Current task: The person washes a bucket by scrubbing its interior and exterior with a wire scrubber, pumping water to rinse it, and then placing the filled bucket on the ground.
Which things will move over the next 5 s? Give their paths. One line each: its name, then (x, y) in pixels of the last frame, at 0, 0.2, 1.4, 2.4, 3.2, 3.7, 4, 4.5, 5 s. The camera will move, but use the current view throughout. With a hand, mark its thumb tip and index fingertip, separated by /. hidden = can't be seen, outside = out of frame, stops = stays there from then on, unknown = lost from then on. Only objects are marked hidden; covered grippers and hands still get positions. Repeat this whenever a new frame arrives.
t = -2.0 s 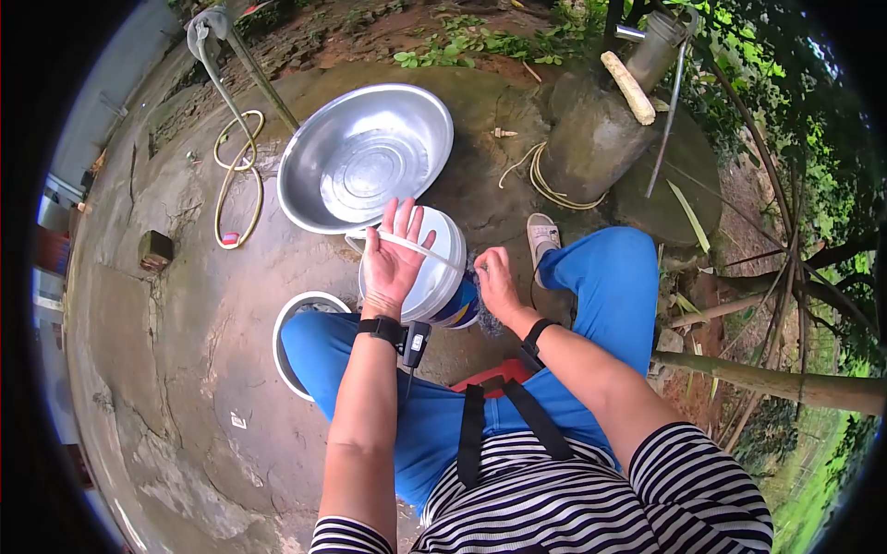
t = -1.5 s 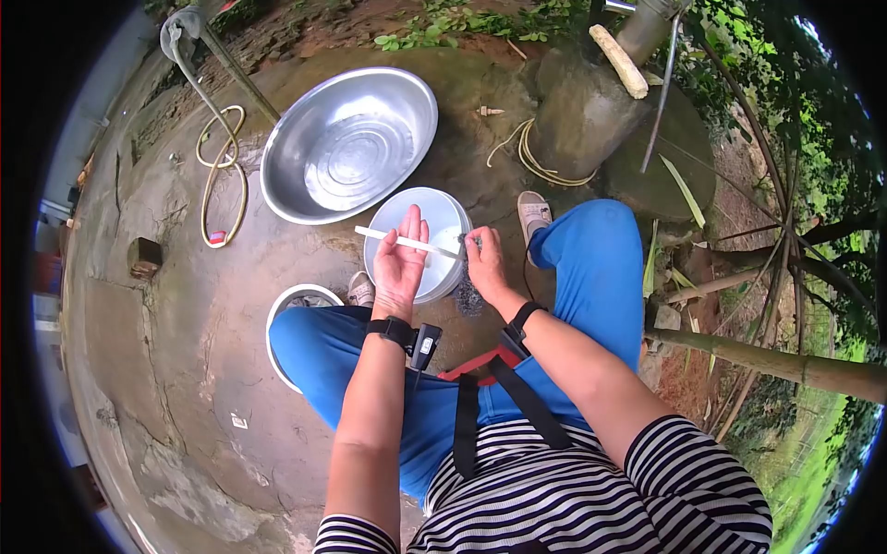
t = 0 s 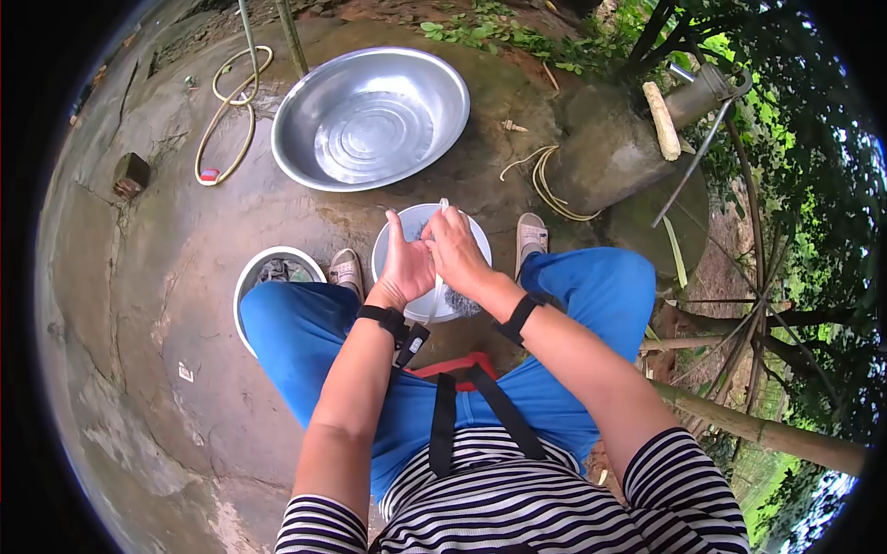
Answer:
white plastic bucket with blue label: (431, 265) (434, 270) (431, 244) (439, 247) (419, 111) (389, 114) (392, 116) (411, 113) (411, 113)
gray wire scrubber: (459, 294) (465, 308) (465, 252) (476, 273) (386, 48) (407, 115) (419, 154) (449, 146) (449, 146)
large metal basin: (370, 119) (370, 119) (370, 119) (370, 119) (370, 119) (370, 119) (370, 119) (389, 129) (449, 161)
left hand: (391, 208)/(454, 213) (392, 207)/(454, 214) (429, 236)/(415, 240) (434, 220)/(422, 227) (409, 55)/(406, 48) (388, 122)/(386, 103) (410, 171)/(399, 146) (432, 178)/(439, 152) (511, 228)/(519, 194)
right hand: (431, 238)/(431, 229) (445, 247)/(447, 238) (463, 209)/(461, 206) (484, 240)/(490, 235) (701, 196)/(706, 186) (581, 170)/(575, 160) (571, 167)/(564, 160) (580, 168)/(573, 160) (673, 177)/(692, 168)

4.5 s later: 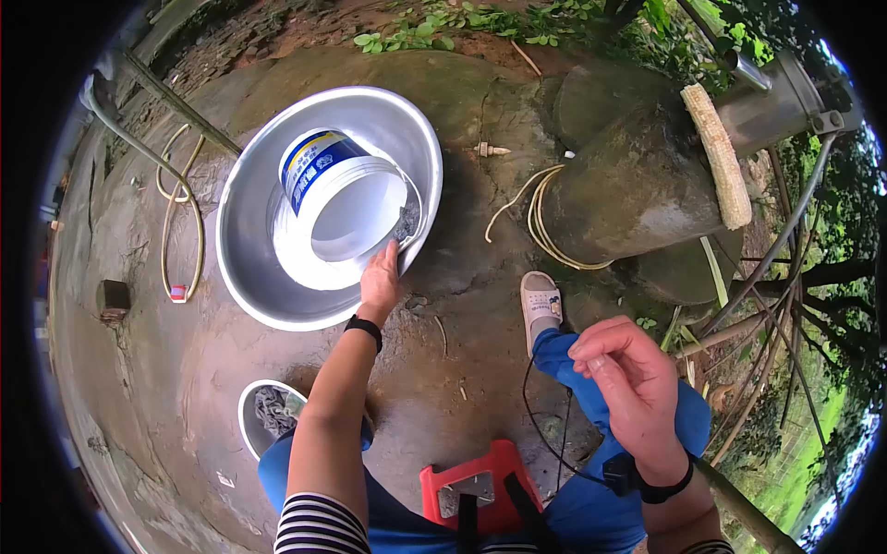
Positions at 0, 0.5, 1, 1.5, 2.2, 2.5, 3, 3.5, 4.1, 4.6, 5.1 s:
white plastic bucket with blue label: (341, 195) (341, 195) (434, 226) (407, 232) (449, 180) (447, 180) (436, 187) (443, 182) (442, 184) (445, 188) (487, 200)
large metal basin: (330, 209) (416, 243) (414, 235) stops
metal water pump handle: (779, 241) (779, 241) (816, 279) (847, 327) (809, 224) (790, 202) (831, 242) (800, 219) (836, 251) (807, 232) (771, 189)
left hand: (395, 274)/(394, 238) (509, 327)/(512, 281) (504, 327)/(505, 284) (417, 304)/(378, 256) (513, 168)/(516, 153) (529, 159)/(534, 149) (513, 147)/(510, 141) (526, 177)/(545, 156) (487, 164)/(487, 152) (470, 144)/(463, 131) (451, 162)/(429, 159)
right hand: (595, 357)/(582, 353) (750, 310)/(780, 284) (793, 305)/(778, 317) (833, 338)/(817, 366) (763, 286)/(757, 294) (739, 247)/(735, 252) (792, 339)/(786, 336) (741, 279)/(734, 284) (798, 359)/(790, 356) (749, 319)/(740, 324) (711, 251)/(731, 251)

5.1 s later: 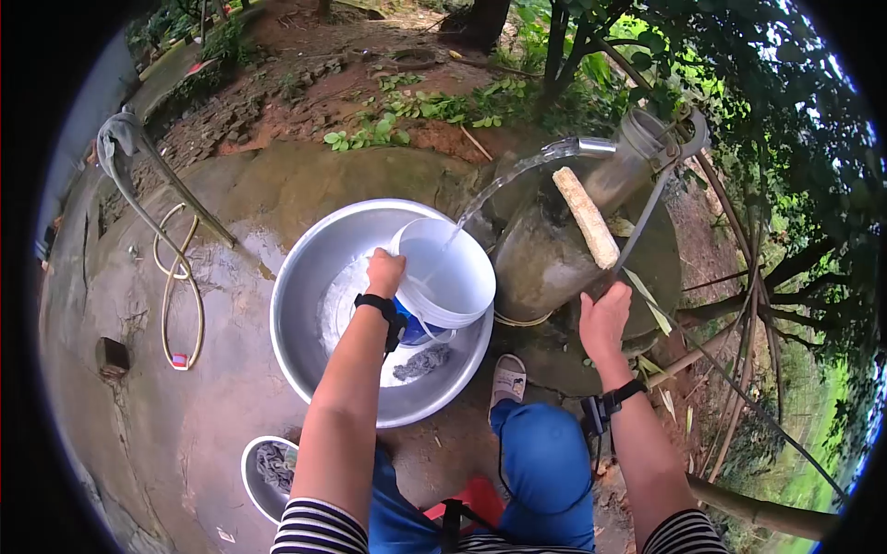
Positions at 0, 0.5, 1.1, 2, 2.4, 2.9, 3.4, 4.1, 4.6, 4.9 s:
white plastic bucket with blue label: (439, 280) (429, 281) (430, 278) (369, 307) (344, 309) (353, 294) (353, 309) (351, 290) (362, 315) (361, 276)
left hand: (403, 256)/(388, 254) (412, 284)/(382, 275) (405, 279)/(379, 269) (327, 323)/(312, 319) (320, 302)/(303, 295) (324, 304)/(310, 294) (322, 304)/(310, 292) (307, 276)/(294, 292) (355, 293)/(336, 266) (364, 322)/(356, 352)
right hand: (595, 288)/(613, 284) (486, 164)/(473, 166) (483, 179)/(469, 178) (424, 313)/(420, 301) (400, 291)/(386, 275) (304, 335)/(303, 337) (373, 295)/(366, 275) (316, 346)/(315, 337) (347, 334)/(351, 331) (402, 279)/(397, 282)

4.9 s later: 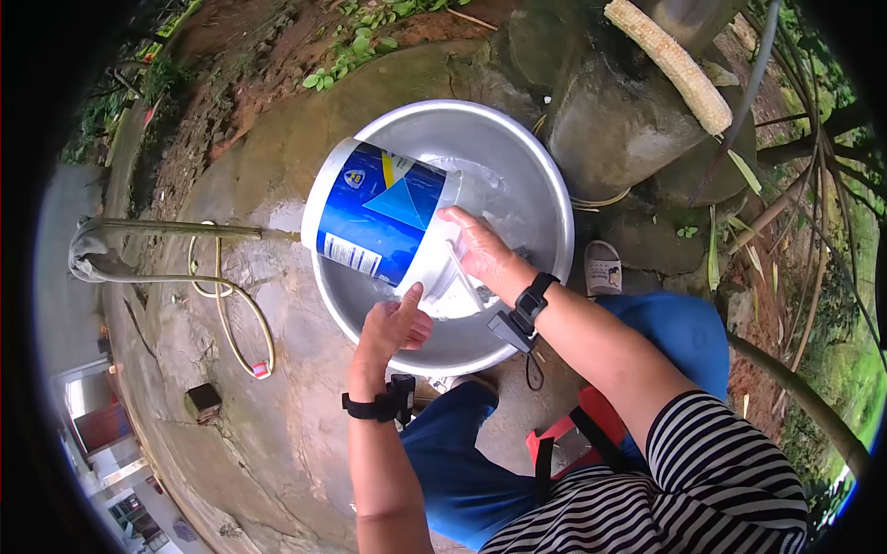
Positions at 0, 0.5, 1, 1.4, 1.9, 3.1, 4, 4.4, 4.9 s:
white plastic bucket with blue label: (391, 222) (376, 184) (394, 217) (356, 195) (392, 212) (458, 141) (457, 104) (454, 109) (465, 123)
metal water pump handle: (751, 83) (751, 83) (751, 83) (751, 83) (751, 83) (852, 149) (747, 83) (816, 125) (775, 108)
left hand: (415, 280)/(421, 314) (335, 254)/(352, 235) (356, 258)/(376, 232) (306, 262)/(328, 232) (333, 244)/(359, 221) (474, 101)/(486, 115) (482, 61)/(494, 75) (516, 77)/(500, 101) (510, 189)/(492, 166)
right hand: (443, 205)/(440, 209) (458, 192)/(437, 197) (344, 262)/(358, 212) (422, 221)/(438, 178) (365, 154)/(367, 119) (870, 282)/(860, 297) (719, 169)/(715, 174) (807, 255)/(801, 260) (743, 211)/(735, 211)

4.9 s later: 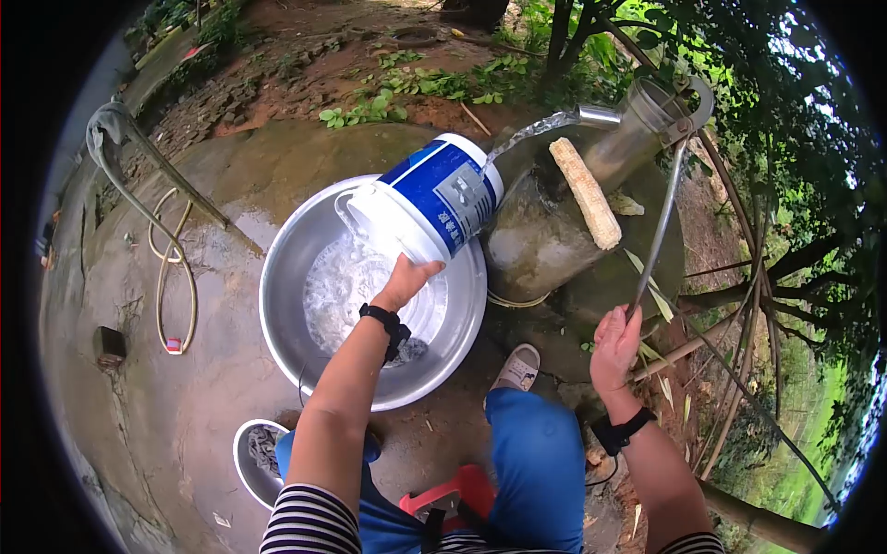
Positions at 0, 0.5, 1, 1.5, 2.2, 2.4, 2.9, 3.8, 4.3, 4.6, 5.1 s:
white plastic bucket with blue label: (427, 202) (398, 216) (423, 199) (426, 193) (400, 267) (408, 247) (411, 236) (387, 281) (378, 292) (380, 298) (375, 305)
metal water pump handle: (663, 229) (646, 209) (692, 241) (655, 225) (584, 275) stops
left hand: (441, 262)/(435, 242) (364, 242)/(373, 235) (436, 267)/(430, 248) (427, 268)/(424, 257) (387, 291)/(393, 262) (397, 271)/(405, 246) (418, 241)/(390, 236) (347, 261)/(345, 273) (334, 270)/(333, 286) (335, 273)/(335, 292) (315, 270)/(325, 290)
right hand: (617, 306)/(611, 307) (589, 261)/(587, 263) (664, 333)/(660, 328) (607, 287)/(603, 290) (462, 273)/(461, 248) (434, 210)/(445, 202) (448, 190)/(453, 192) (386, 282)/(375, 269) (378, 282)/(366, 269) (374, 285)/(363, 270) (365, 295)/(350, 281)

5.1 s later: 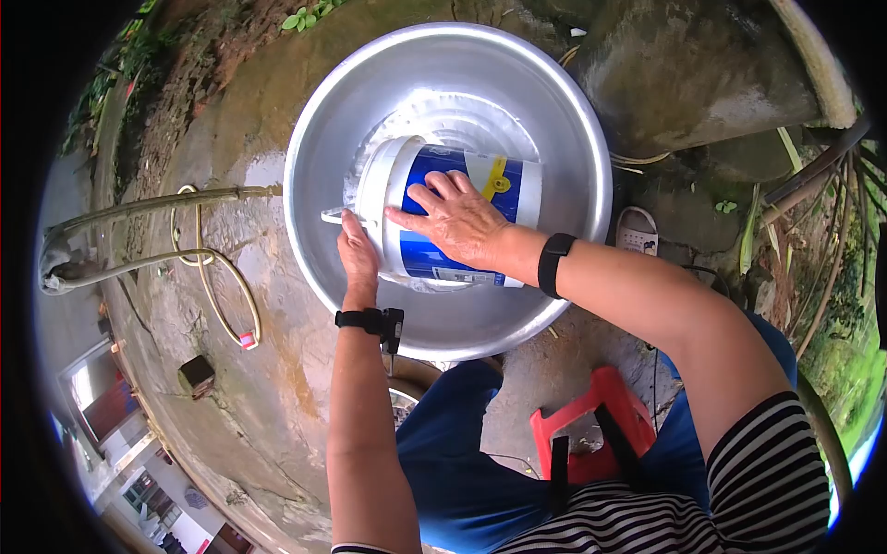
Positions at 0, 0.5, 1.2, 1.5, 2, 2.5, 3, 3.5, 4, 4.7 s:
white plastic bucket with blue label: (446, 215) (440, 226) (429, 248) (411, 220) (384, 229) (382, 229) (409, 208) (418, 203) (422, 205) (424, 210)
gray wire scrubber: (500, 274) (500, 274) (500, 274) (500, 274) (500, 274) (488, 259) (496, 153) (500, 144) (508, 207) (522, 215)
left hand: (341, 208)/(369, 221) (336, 220)/(362, 240) (363, 189)/(348, 197) (321, 205)/(325, 224) (292, 247)/(307, 247) (289, 250)/(303, 250) (371, 224)/(347, 195) (375, 221)/(353, 194) (374, 225)/(351, 202) (364, 226)/(354, 205)
right hand: (425, 221)/(393, 209) (417, 175)/(414, 159) (408, 266)/(390, 238) (490, 182)/(496, 175) (508, 230)/(506, 226) (479, 272)/(477, 269) (468, 182)/(455, 160) (459, 161)/(447, 143) (488, 197)/(478, 193) (498, 212)/(486, 207)

